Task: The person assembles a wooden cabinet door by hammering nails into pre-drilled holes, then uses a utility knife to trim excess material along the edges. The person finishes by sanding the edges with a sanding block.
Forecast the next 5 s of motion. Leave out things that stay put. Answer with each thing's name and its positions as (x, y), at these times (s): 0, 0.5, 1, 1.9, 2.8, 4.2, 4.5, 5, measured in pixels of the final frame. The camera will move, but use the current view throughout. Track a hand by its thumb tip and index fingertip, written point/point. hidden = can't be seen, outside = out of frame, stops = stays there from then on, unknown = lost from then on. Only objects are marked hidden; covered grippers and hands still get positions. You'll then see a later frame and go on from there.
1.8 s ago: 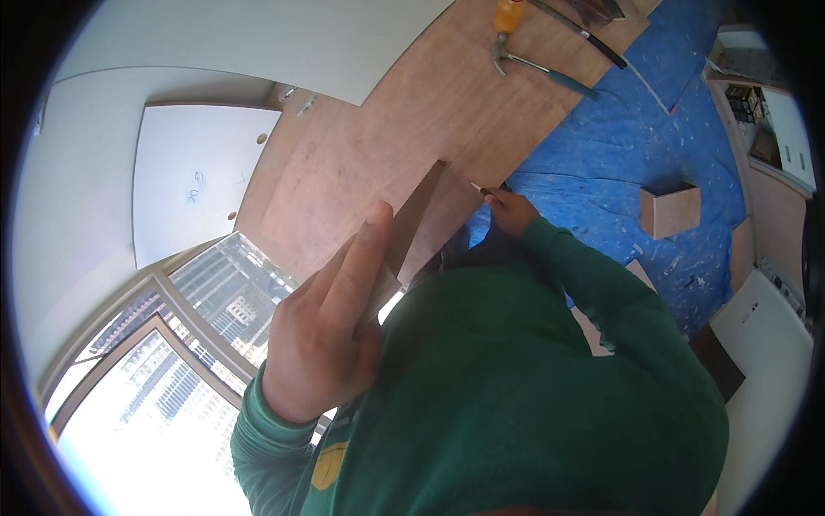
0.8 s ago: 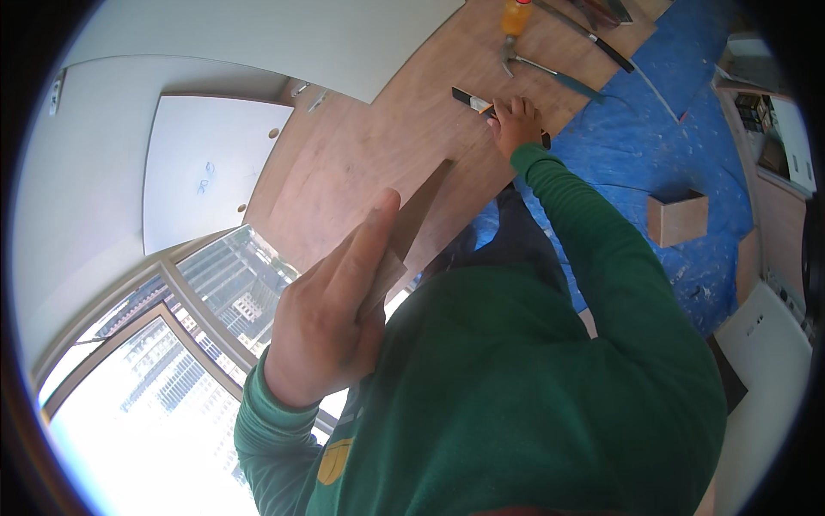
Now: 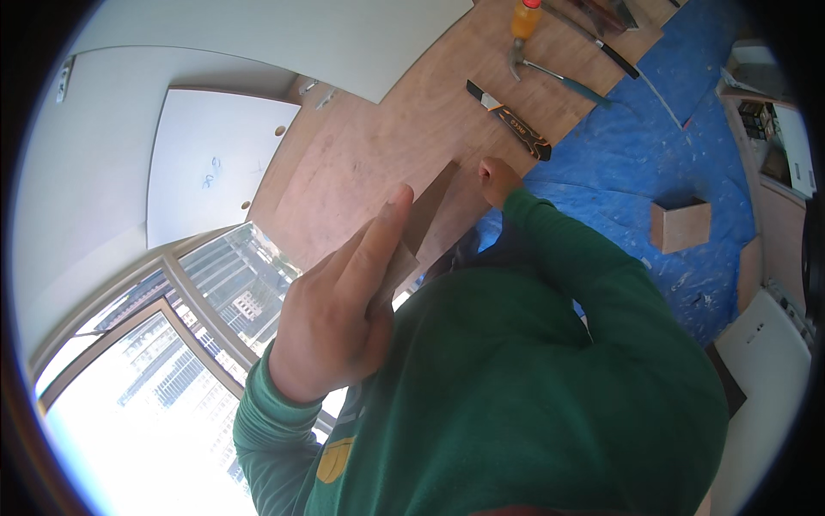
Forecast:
wood-grain cabinet door panel: (410, 245) (395, 231) (363, 247) (361, 264) (331, 317) (334, 306) (331, 322) (328, 323)
left hand: (368, 285)/(396, 186) (364, 276)/(363, 171) (342, 292)/(303, 241) (341, 305)/(314, 275) (265, 382)/(259, 391) (392, 313)/(394, 307) (326, 432)/(383, 387) unknown
right hand: (484, 182)/(484, 177) (575, 180)/(581, 186) (528, 165)/(533, 165) (380, 207)/(358, 217) (403, 214)/(375, 187) (393, 242)/(369, 209) (387, 258)/(359, 228) (396, 249)/(365, 221)

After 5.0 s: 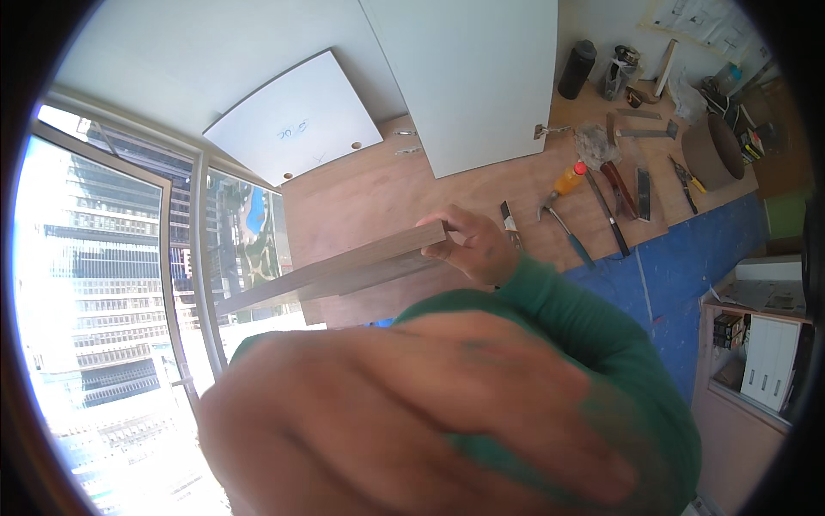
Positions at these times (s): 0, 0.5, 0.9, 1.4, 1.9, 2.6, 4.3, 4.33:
wood-grain cabinet door panel: (351, 271) (368, 268) (354, 276) (348, 253) (328, 211) (318, 230) (360, 217) (362, 214)
left hand: outside (348, 289)/(349, 254) (175, 325)/(202, 291) (233, 294)/(253, 267) (325, 325)/(286, 301) (359, 309)/(288, 288) (329, 204)/(315, 156) (330, 199)/(317, 155)
right hand: (426, 254)/(419, 228) (441, 257)/(436, 234) (457, 251)/(456, 236) (453, 186)/(456, 195) (328, 81)/(328, 87) (279, 135)/(277, 137) (409, 272)/(412, 243) (411, 267)/(413, 241)

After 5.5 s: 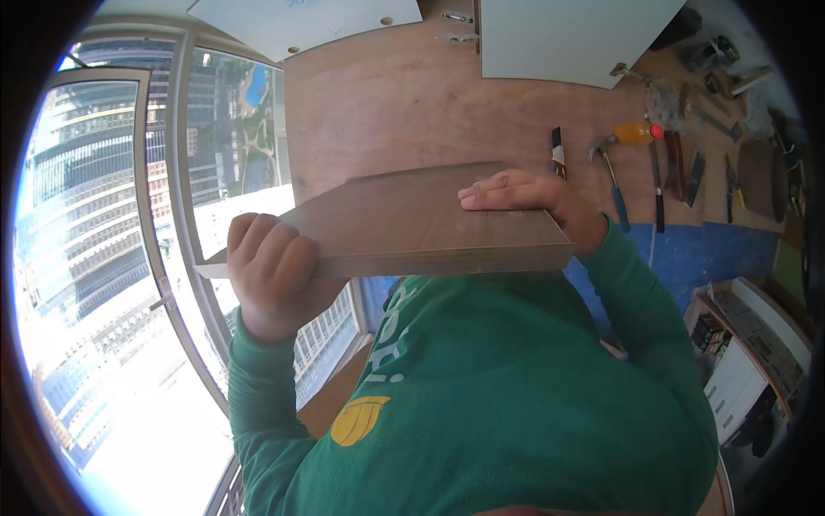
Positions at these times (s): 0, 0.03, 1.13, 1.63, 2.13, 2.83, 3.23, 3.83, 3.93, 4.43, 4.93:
wood-grain cabinet door panel: (406, 222) (406, 218) (406, 206) (393, 158) (434, 175) (397, 165) (376, 166) (378, 174) (378, 175) (401, 173) (412, 171)
black and orange utility knife: (558, 157) (558, 157) (549, 158) (525, 164) (502, 162) (381, 168) (373, 171) (376, 171) (381, 170) (451, 165) (523, 168)
left hand: (343, 254)/(307, 257) (345, 252)/(309, 253) (374, 256)/(326, 247) (341, 201)/(323, 170) (300, 117)/(290, 131) (311, 118)/(288, 126) (313, 119)/(290, 129) (308, 117)/(281, 127) (308, 118)/(281, 129) (290, 125)/(265, 130) (289, 127)/(267, 134)
right hand: (505, 236)/(469, 204) (508, 232)/(470, 198) (546, 169)/(551, 157) (525, 172)/(524, 164) (509, 167)/(496, 160) (383, 166)/(386, 170) (374, 170)/(379, 173) (375, 169)/(384, 171) (384, 169)/(392, 171) (455, 163)/(458, 168) (530, 167)/(528, 170)

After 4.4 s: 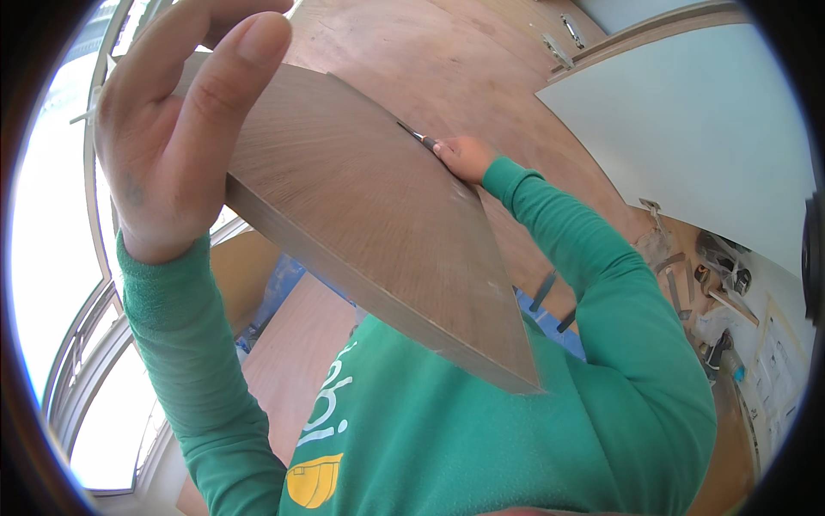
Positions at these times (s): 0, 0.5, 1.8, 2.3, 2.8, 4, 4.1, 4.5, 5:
wood-grain cabinet door panel: (361, 200) (377, 201) (331, 199) (332, 212) (354, 219) (331, 198) (329, 194) (325, 202) (341, 214)
black and orange utility knife: (431, 144) (492, 200) (344, 85) (354, 87) (445, 153) (344, 82) (344, 83) (342, 84) (402, 123)
left hand: (251, 45)/(240, 10) (248, 48)/(236, 19) (271, 72)/(255, 32) (256, 72)/(247, 30) (231, 64)/(229, 25) (258, 86)/(252, 35) (261, 81)/(256, 29) (243, 89)/(236, 43) (229, 84)/(227, 37)
right hand: (436, 148)/(435, 150) (499, 206)/(495, 203) (345, 83)/(359, 89) (356, 88)/(372, 92) (446, 158)/(460, 168) (345, 81)/(358, 88) (342, 81)/(356, 87) (343, 83)/(359, 88) (399, 121)/(417, 130)

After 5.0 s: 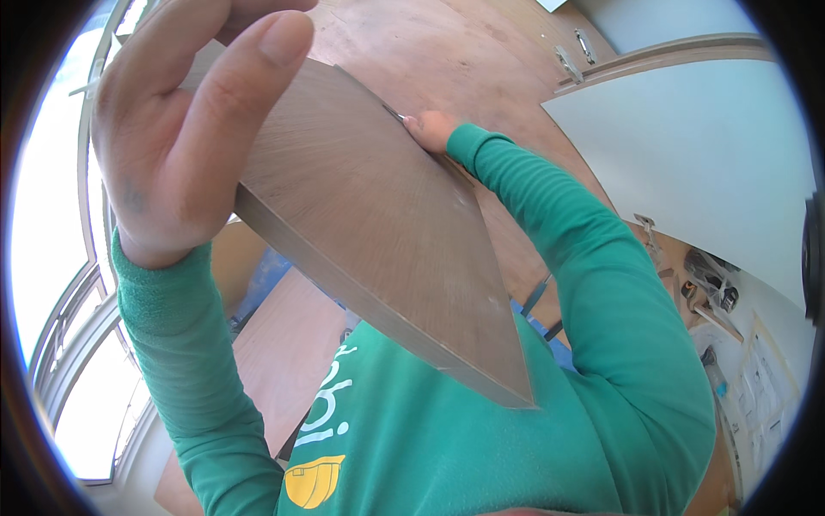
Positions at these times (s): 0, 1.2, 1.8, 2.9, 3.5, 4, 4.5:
wood-grain cabinet door panel: (361, 206) (431, 227) (416, 232) (399, 226) (395, 220) (383, 222) (380, 232)
black and orange utility knife: (405, 121) (496, 220) (482, 166) (375, 98) (364, 90) (359, 87) (426, 143)
left hand: (261, 49)/(256, 4) (341, 28)/(324, 17) (305, 65)/(298, 36) (320, 87)/(321, 34) (311, 91)/(312, 39) (311, 100)/(295, 39) (295, 87)/(285, 31)
right hand: (403, 119)/(419, 130) (495, 222)/(500, 233) (476, 164)/(472, 166) (376, 102)/(382, 107) (369, 90)/(372, 98) (364, 88)/(374, 97) (429, 147)/(432, 155)

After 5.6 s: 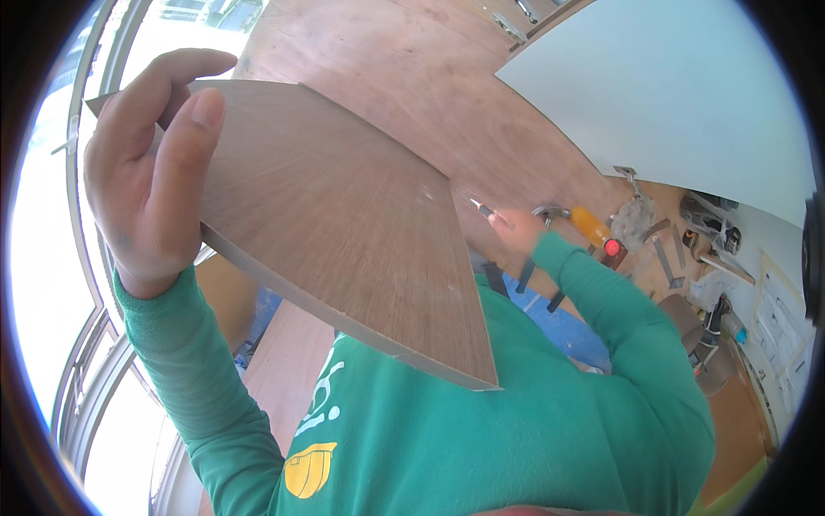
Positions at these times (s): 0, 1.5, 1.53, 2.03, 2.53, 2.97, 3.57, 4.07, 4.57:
wood-grain cabinet door panel: (329, 209) (299, 228) (299, 229) (309, 208) (337, 208) (318, 240) (300, 308) (328, 272) (318, 251)
black and orange utility knife: (489, 213) (377, 135) (385, 141) (416, 61) (439, 40) stops
thin brown edge banding strip: hidden hidden hidden (370, 59) (402, 62) (422, 126) (424, 366) (502, 396) (502, 396)
left hand: (204, 102)/(209, 65) (207, 148)/(206, 91) (208, 150)/(206, 92) (207, 129)/(207, 87) (194, 126)/(200, 87) (191, 171)/(190, 135) (246, 248)/(232, 220) (244, 233)/(215, 223) (253, 238)/(204, 212)
right hand: (492, 219)/(495, 224) (378, 135)/(390, 138) (390, 141)/(400, 144) (420, 76)/(429, 61) (432, 90)/(430, 79) (442, 150)/(444, 149) (434, 327)/(431, 324) (420, 322)/(419, 325) (467, 276)/(461, 284)

